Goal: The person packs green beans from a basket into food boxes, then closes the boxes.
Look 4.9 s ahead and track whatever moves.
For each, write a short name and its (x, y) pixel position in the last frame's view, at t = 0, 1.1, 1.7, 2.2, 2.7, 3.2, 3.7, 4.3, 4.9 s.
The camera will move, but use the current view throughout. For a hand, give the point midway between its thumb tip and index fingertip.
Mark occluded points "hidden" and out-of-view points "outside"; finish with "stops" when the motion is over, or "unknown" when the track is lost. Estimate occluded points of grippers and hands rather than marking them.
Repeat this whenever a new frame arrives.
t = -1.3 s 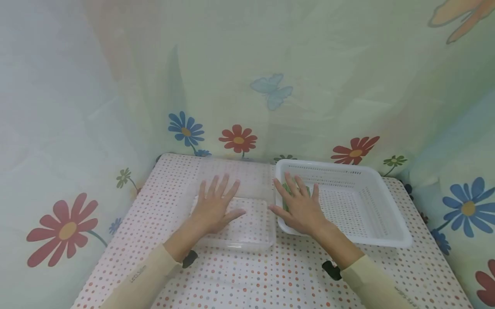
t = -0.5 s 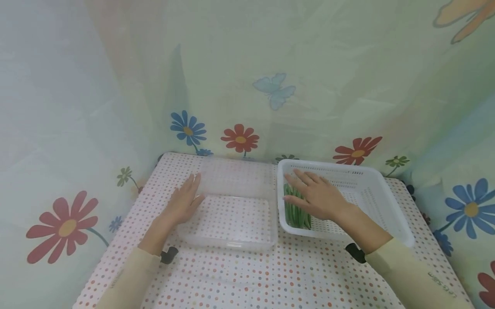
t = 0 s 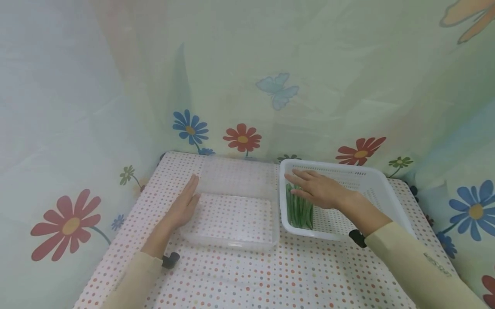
green bean: hidden hidden hidden hidden (295, 197) (291, 183) (266, 180) (240, 189) (227, 198)
right hand: (301, 185) (307, 201) (311, 202) (309, 202) (309, 197) (304, 183) (276, 184) (249, 187) (235, 191)

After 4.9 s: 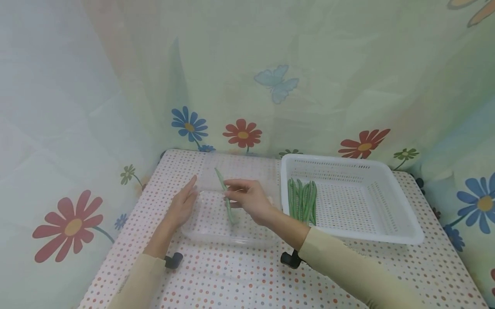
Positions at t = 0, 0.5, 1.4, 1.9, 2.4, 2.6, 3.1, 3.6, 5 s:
green bean: (227, 197) (220, 205) (218, 211) stops
right hand: (235, 189) (227, 199) (226, 210) (227, 214) (228, 198) (231, 195) (246, 185) (258, 180) (300, 172)

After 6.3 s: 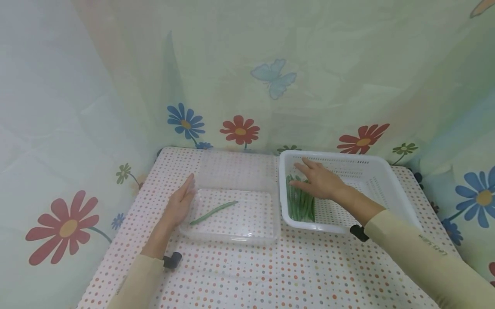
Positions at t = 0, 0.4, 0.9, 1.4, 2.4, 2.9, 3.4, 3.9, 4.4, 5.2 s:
green bean: hidden hidden hidden hidden hidden (298, 202) (298, 202) (301, 198) (288, 185) (261, 192)
right hand: (304, 173) (305, 184) (307, 195) (308, 196) (307, 196) (309, 198) (310, 198) (313, 192) (304, 182) (274, 190)

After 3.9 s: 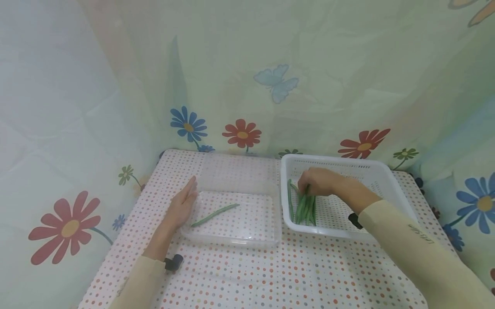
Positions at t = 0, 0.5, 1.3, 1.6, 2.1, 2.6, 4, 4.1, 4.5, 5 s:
green bean: (302, 201) (290, 188) (263, 195) (249, 205) (232, 210) (219, 209) (208, 208) (209, 208) (212, 211) (212, 213)
right hand: (315, 195) (305, 185) (275, 193) (261, 198) (244, 202) (233, 201) (216, 207) (217, 208) (220, 214) (216, 211)

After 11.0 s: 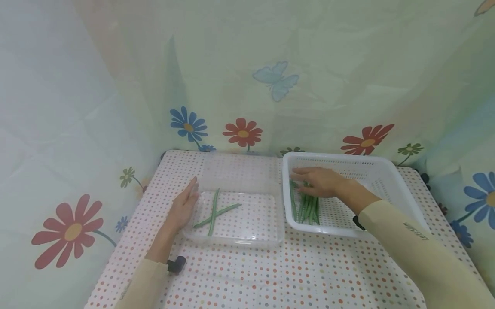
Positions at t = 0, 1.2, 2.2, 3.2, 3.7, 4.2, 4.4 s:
green bean: (292, 199) (297, 198) (304, 203) (305, 200) (306, 191) (301, 180) (297, 179)
right hand: (304, 183) (308, 196) (316, 200) (320, 197) (321, 187) (316, 182) (312, 181)

